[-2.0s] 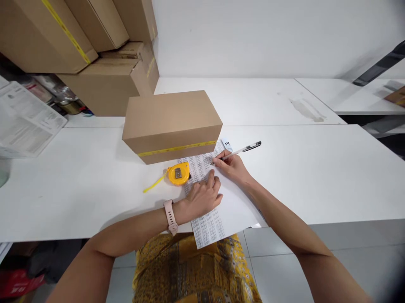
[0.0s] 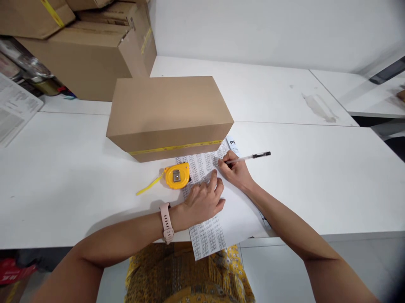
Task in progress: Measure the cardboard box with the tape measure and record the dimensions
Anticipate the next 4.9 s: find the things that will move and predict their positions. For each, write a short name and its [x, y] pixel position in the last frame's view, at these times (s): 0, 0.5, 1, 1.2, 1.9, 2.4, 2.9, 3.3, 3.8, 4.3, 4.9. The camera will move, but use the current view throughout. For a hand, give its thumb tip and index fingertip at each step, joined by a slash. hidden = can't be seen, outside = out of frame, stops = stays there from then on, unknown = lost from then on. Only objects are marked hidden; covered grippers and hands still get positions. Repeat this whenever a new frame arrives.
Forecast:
clear pen with black cap: [245, 158] [245, 157] [246, 157] [247, 155] [246, 156] [246, 155] [248, 153] [248, 155] [246, 156] [246, 156] [259, 155]
right hand: [217, 162]/[225, 166] [218, 161]/[226, 165] [219, 161]/[227, 165] [218, 161]/[227, 166] [220, 161]/[227, 165] [220, 161]/[228, 165] [223, 160]/[229, 164] [222, 160]/[228, 164] [220, 161]/[228, 164] [221, 160]/[228, 163] [229, 153]/[234, 159]

